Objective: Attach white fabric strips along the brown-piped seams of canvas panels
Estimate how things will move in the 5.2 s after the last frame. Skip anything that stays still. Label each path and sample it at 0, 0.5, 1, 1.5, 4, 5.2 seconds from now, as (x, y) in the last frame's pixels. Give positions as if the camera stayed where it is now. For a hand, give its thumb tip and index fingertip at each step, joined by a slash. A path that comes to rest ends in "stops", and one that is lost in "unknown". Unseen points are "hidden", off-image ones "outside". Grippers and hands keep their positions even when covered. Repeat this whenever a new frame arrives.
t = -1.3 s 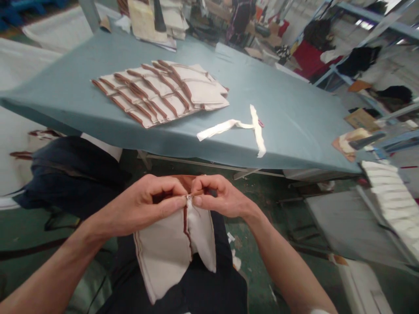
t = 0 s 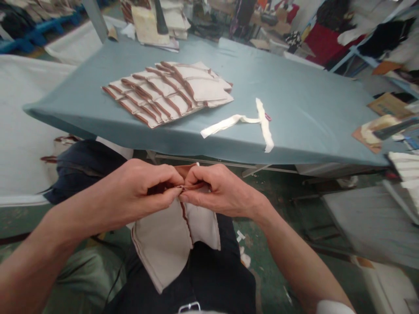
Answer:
canvas panel with brown piping: (174, 229) (194, 233) (192, 224) (185, 222) (201, 220) (194, 225)
left hand: (174, 190)/(175, 198) (180, 198)/(187, 211) (180, 202)/(190, 203) (180, 196)/(168, 208) (179, 188)/(178, 183) (188, 192)/(178, 204)
right hand: (179, 196)/(195, 195) (203, 204)/(213, 207) (196, 197)/(202, 197) (199, 200)/(197, 206) (214, 203)/(221, 202) (194, 198)/(201, 199)

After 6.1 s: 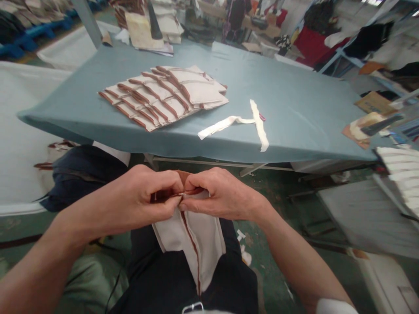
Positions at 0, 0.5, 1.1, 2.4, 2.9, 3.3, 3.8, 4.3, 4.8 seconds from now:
canvas panel with brown piping: (189, 231) (196, 226) (209, 221) (209, 222) (206, 235) (192, 242) (221, 220) (207, 219) (205, 217)
left hand: (172, 199)/(169, 209) (177, 199)/(182, 208) (187, 200)/(196, 200) (193, 202)/(180, 217) (181, 210)/(154, 231) (151, 208)/(148, 233) (209, 203)/(199, 197) (206, 198)/(199, 207) (203, 198)/(200, 207)
right hand: (182, 204)/(197, 201) (195, 203)/(204, 207) (201, 196)/(208, 200) (209, 201)/(215, 201) (225, 199)/(232, 197) (224, 181)/(228, 183) (212, 193)/(224, 194) (205, 190)/(215, 193) (206, 192)/(214, 193)

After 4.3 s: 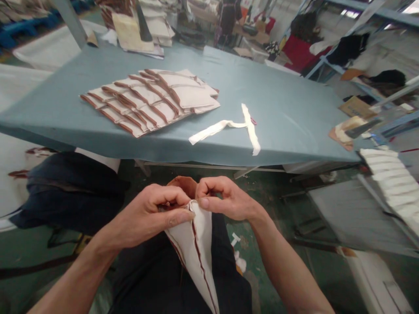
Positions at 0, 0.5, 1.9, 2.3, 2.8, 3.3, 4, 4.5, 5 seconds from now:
canvas panel with brown piping: (195, 237) (193, 234) (195, 241) (195, 242) (192, 246) (194, 245) (194, 247) stops
left hand: (194, 213)/(187, 222) (191, 212)/(189, 222) (188, 220)/(188, 234) (185, 221)/(192, 234) (185, 229)/(183, 240) (178, 217)/(176, 232) (175, 234)/(189, 228) (177, 223)/(183, 233) (184, 223)/(185, 229)
right hand: (192, 206)/(205, 205) (194, 207)/(204, 205) (191, 220)/(201, 220) (191, 220)/(201, 221) (195, 225)/(193, 227) (193, 220)/(200, 220) (187, 222)/(197, 223) (199, 228)/(200, 235) (201, 228)/(201, 233)

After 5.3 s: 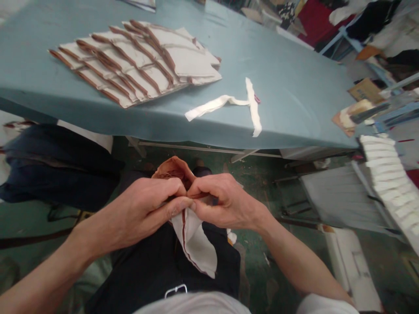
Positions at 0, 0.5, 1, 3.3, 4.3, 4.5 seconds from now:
canvas panel with brown piping: (187, 225) (191, 218) (202, 230) (148, 159) (199, 148) (195, 147)
stack of white fabric strips: (215, 105) (215, 105) (215, 105) (215, 105) (209, 94) (205, 97)
left hand: (189, 200)/(176, 213) (181, 200)/(174, 216) (201, 222)/(173, 251) (180, 145)/(179, 148) (193, 113)/(191, 124) (193, 120)/(194, 129)
right hand: (192, 203)/(196, 209) (185, 201)/(198, 204) (193, 221)/(206, 209) (221, 124)/(222, 126) (229, 87)/(228, 88) (215, 112)/(215, 105)

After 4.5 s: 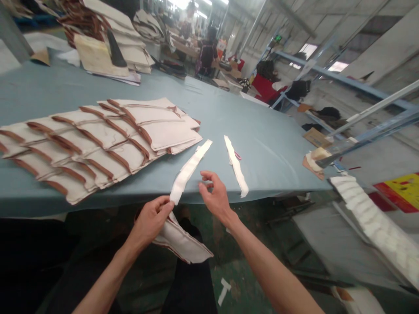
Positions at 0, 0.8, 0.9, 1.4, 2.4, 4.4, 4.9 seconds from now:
canvas panel with brown piping: (178, 239) (172, 244) (173, 246) (172, 233) (160, 242) (170, 230) (172, 237)
stack of white fabric strips: (189, 169) (190, 167) (190, 167) (192, 167) (196, 162) (193, 167) (193, 167)
single white fabric strip: hidden hidden hidden hidden (183, 181) hidden (249, 100)
left hand: (175, 201)/(177, 205) (169, 209)/(176, 205) (169, 208)/(176, 203) (175, 195)/(175, 200) (175, 195)/(173, 184) (176, 192)/(176, 187) (173, 188)/(170, 178)
right hand: (201, 184)/(201, 175) (176, 199)/(174, 203) (179, 197)/(176, 201) (180, 195)/(178, 199) (190, 173)/(193, 176) unknown

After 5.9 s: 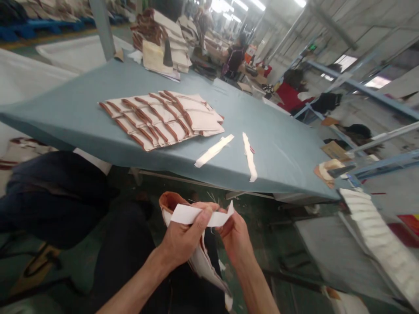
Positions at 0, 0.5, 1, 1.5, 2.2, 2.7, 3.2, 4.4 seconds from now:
canvas panel with brown piping: (198, 255) (188, 225) (179, 231) (165, 261) (167, 247) (176, 235) (177, 248) (174, 249)
single white fabric strip: (203, 217) (198, 234) (203, 227) (184, 256) (200, 250) (199, 258) (199, 242) (191, 237)
left hand: (211, 209)/(215, 210) (216, 242)/(217, 255) (200, 247)/(199, 248) (163, 269)/(157, 267) (161, 245)/(159, 258) (177, 234)/(179, 239) (184, 226)/(184, 236) (179, 229)/(172, 251)
right hand: (229, 206)/(225, 209) (199, 239)/(199, 229) (204, 223)/(203, 227) (185, 236)/(182, 245) (200, 249)/(196, 254) (203, 254)/(200, 268) (196, 236)/(194, 244) (182, 235)/(191, 237)

